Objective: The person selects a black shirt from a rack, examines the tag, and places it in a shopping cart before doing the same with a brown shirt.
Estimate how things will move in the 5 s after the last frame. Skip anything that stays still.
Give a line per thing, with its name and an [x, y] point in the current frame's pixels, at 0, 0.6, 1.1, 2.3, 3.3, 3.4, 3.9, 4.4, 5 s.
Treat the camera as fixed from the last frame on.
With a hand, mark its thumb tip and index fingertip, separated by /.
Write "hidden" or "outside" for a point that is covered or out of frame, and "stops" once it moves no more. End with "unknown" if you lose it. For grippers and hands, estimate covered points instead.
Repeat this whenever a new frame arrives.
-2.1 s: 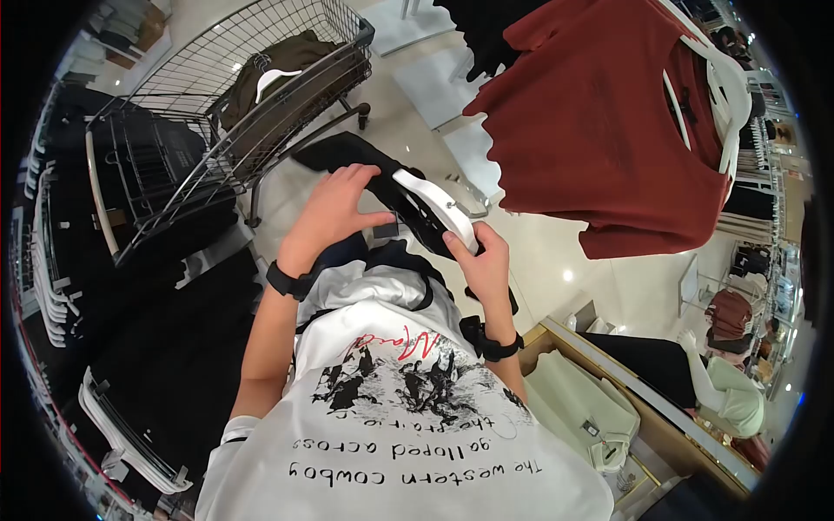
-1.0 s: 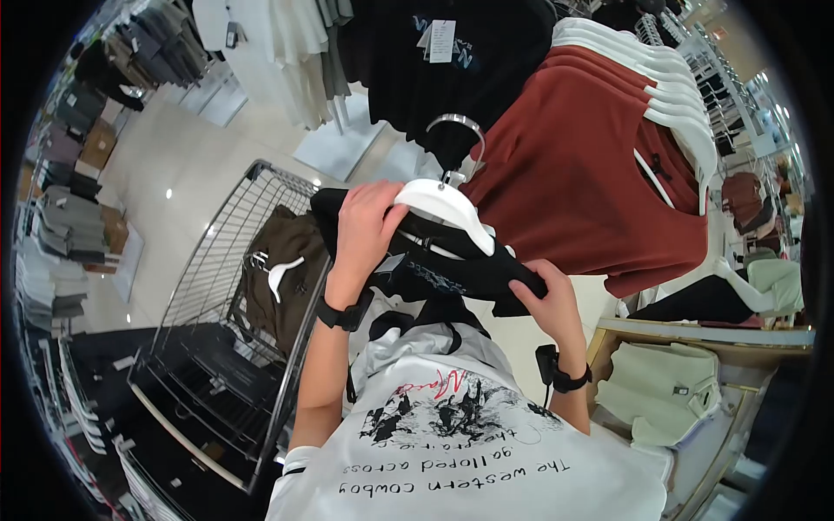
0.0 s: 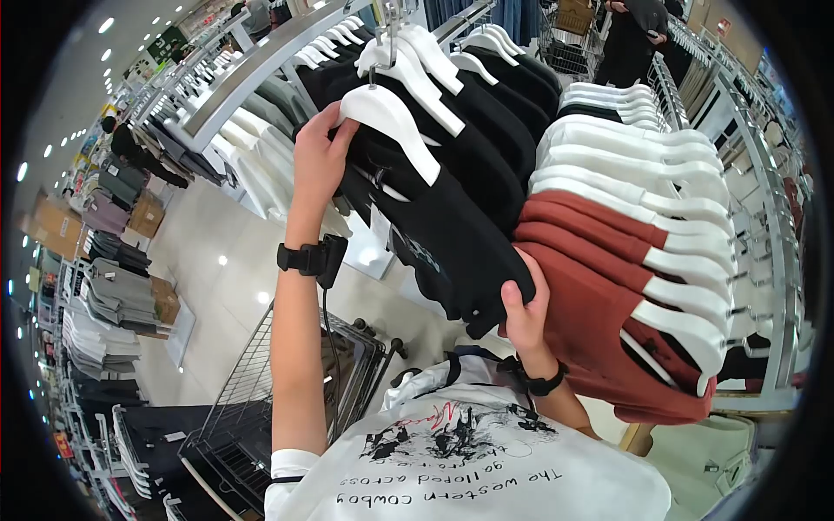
black printed T-shirt on white hanger: [437, 234] [420, 197] stops
brown printed T-shirt on white hanger: [334, 371] [334, 371] [334, 371] [346, 387] [368, 386] [360, 386] [318, 378] [243, 417] [405, 420]
left hand: [354, 119]/[349, 104] [343, 78]/[338, 73] [306, 239]/[295, 226] [291, 418]/[292, 416] [332, 416]/[333, 416] [329, 417]/[332, 416] [258, 418]/[259, 417] outside outside
right hand: [501, 283]/[503, 251] [468, 199]/[477, 173] [444, 256]/[448, 243] [347, 400]/[348, 392] [352, 405]/[356, 397] [351, 406]/[355, 398] [356, 403]/[355, 397] [348, 421]/[335, 405] [543, 458]/[531, 435]

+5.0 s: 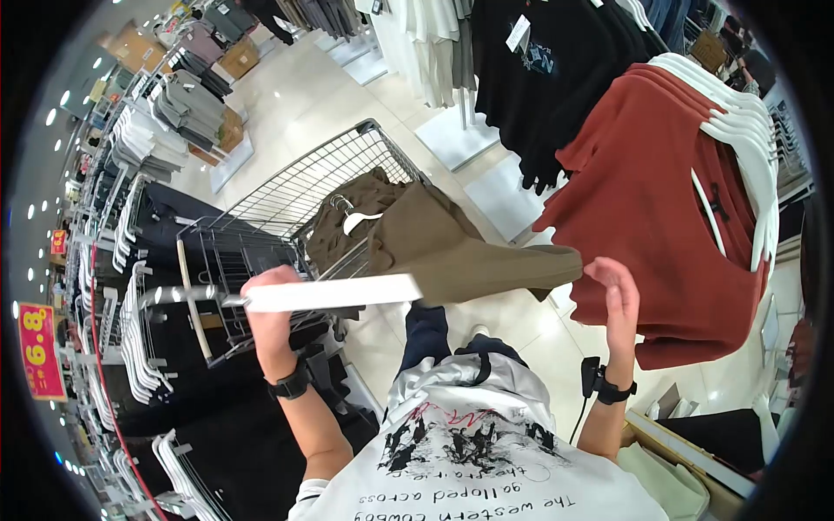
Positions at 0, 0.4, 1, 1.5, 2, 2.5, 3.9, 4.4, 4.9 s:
brown printed T-shirt on white hanger: [443, 254] [396, 351] [265, 254] [191, 271] [243, 278] [253, 282] [416, 252] [405, 280] [328, 338]
left hand: [298, 286]/[294, 294] [370, 314]/[358, 306] [269, 286]/[200, 274] [265, 296]/[258, 287] [266, 313]/[261, 307] [304, 301]/[298, 291] [425, 285]/[426, 268] [382, 307]/[385, 285] [330, 364]/[320, 357]
right hand: [608, 286]/[598, 261] [506, 319]/[517, 283] [477, 279]/[494, 249] [315, 301]/[342, 274] [325, 295]/[332, 279] [324, 318]/[330, 303] [496, 271]/[507, 257] [475, 288]/[488, 276] [406, 344]/[424, 330]

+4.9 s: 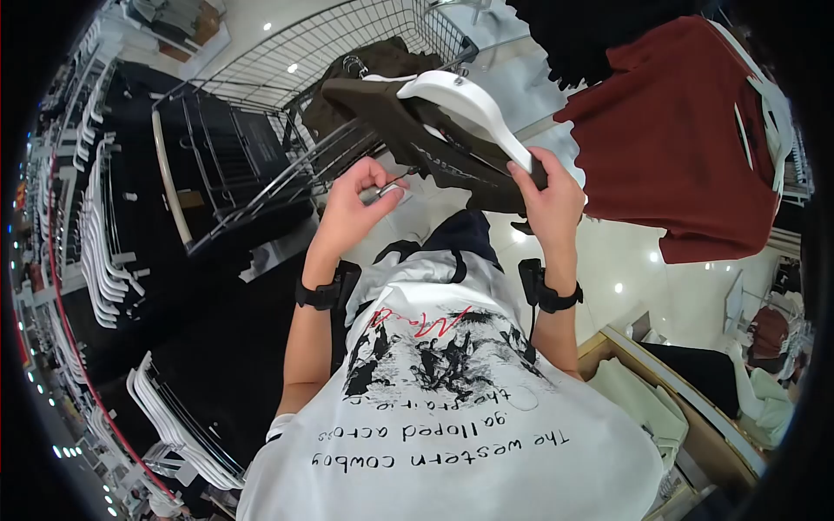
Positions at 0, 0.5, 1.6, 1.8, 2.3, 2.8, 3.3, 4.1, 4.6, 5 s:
brown printed T-shirt on white hanger: [430, 143] [384, 188] [338, 205] [333, 205] [342, 197] [395, 142] [489, 74] [502, 86] [345, 109] [287, 183]
left hand: [398, 197]/[386, 187] [355, 239]/[372, 211] [301, 231]/[352, 239] [302, 231]/[345, 244] [340, 224]/[347, 227] [404, 183]/[414, 153] [527, 108]/[540, 97] [513, 97]/[521, 81] [413, 122]/[387, 101] [288, 207]/[230, 193]
right hand: [513, 167]/[529, 155] [482, 195]/[500, 183] [429, 191]/[446, 174] [426, 191]/[441, 173] [429, 184]/[444, 163] [490, 138]/[501, 122] [571, 105]/[575, 94] [569, 96]/[574, 82] [474, 115]/[484, 97] [417, 191]/[427, 161]

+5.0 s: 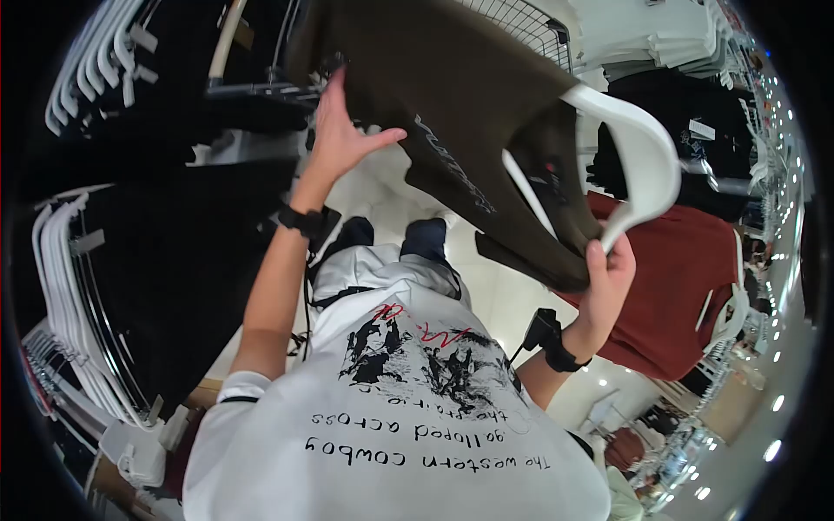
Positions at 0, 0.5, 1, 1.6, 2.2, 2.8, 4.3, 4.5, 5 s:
brown printed T-shirt on white hanger: [456, 124] [581, 251] [561, 248] [486, 361] [497, 280] [540, 233] [655, 179] [675, 157] [677, 149]
left hand: [399, 132]/[342, 65] [393, 177]/[403, 167] [357, 188]/[370, 179] [363, 259]/[373, 245] [436, 248]/[427, 235] [580, 257]/[609, 225] [725, 134]/[727, 129] [746, 130]/[745, 124] [735, 113]/[736, 102]
right hand: [587, 241]/[593, 222] [661, 398]/[668, 383] [633, 369]/[628, 360] [627, 358]/[611, 348] [603, 334]/[596, 335] [602, 305]/[607, 310] [726, 253]/[722, 247] [741, 233]/[739, 229] [736, 211]/[734, 209]

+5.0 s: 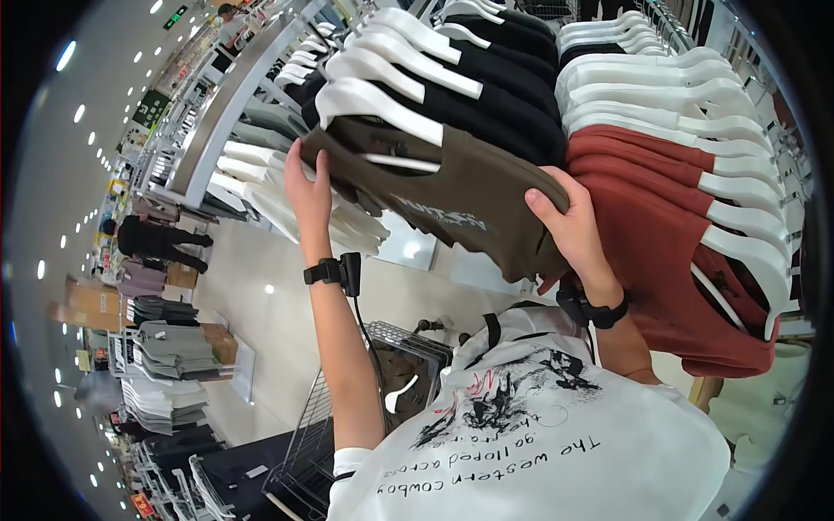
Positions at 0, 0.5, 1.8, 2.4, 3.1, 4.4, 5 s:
brown printed T-shirt on white hanger: [450, 202] [485, 284] stops
brown printed T-shirt on white hanger: [401, 388] [401, 388] [401, 388] [401, 388] [407, 408] [317, 458] [347, 483]
left hand: [322, 153]/[301, 144] [396, 409]/[388, 403] [397, 466]/[401, 473] [396, 465]/[400, 471] [401, 466]/[405, 472] [401, 473]/[407, 475] [397, 474]/[404, 475]
right hand: [524, 192]/[521, 178] [492, 299]/[500, 290] [426, 416]/[428, 402] [423, 422]/[425, 404] [417, 386]/[418, 370] [325, 425]/[330, 418] outside

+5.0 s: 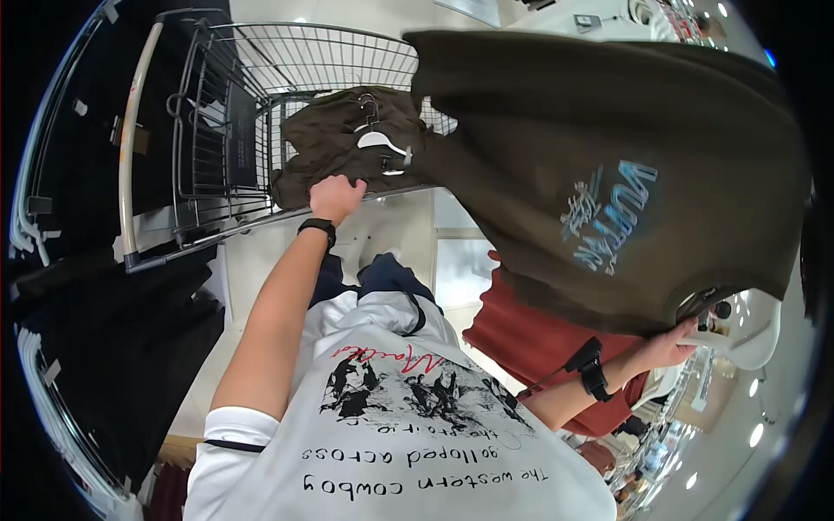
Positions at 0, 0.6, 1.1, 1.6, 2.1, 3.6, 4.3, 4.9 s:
brown printed T-shirt on white hanger: [612, 189] [629, 332] [520, 377] [488, 387] [419, 400] [358, 376] [458, 413] [446, 413]
left hand: [360, 182]/[341, 190] [362, 180]/[349, 179] [483, 380]/[496, 374] [506, 406]/[502, 404] [455, 400]/[450, 391] [359, 424]/[369, 406] [458, 409]/[459, 402] [519, 451]/[495, 441]
right hand: [695, 320]/[692, 315] [643, 437]/[642, 433] [559, 403]/[562, 405] [535, 415]/[539, 418] [476, 421]/[483, 426] [425, 412]/[430, 413] [505, 434]/[511, 435] outside/[562, 511]

